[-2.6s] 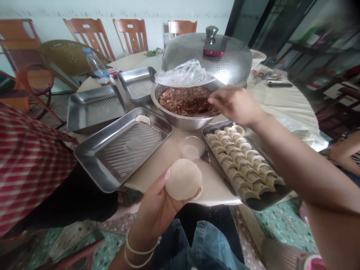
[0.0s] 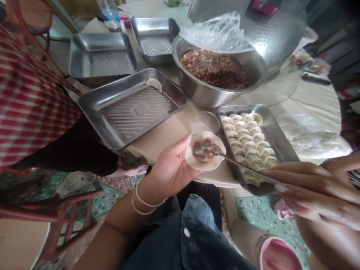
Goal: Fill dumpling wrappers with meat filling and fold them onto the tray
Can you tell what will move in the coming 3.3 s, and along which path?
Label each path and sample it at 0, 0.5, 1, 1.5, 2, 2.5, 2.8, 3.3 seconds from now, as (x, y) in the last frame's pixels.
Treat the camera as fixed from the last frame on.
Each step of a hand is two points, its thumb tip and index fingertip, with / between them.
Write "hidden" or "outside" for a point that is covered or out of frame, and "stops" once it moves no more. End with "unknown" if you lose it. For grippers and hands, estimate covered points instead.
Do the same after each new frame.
round dumpling wrapper: (205, 151) (196, 158) (177, 153) (195, 148) (184, 152) (201, 157) (189, 153) (191, 154)
metal spoon: hidden (246, 81) (254, 85) stops
left hand: (191, 136)/(213, 135) (183, 142)/(206, 142) (164, 144)/(181, 138) (181, 137)/(203, 132) (171, 142)/(188, 138) (186, 142)/(209, 137) (173, 138)/(198, 135) (177, 136)/(205, 134)

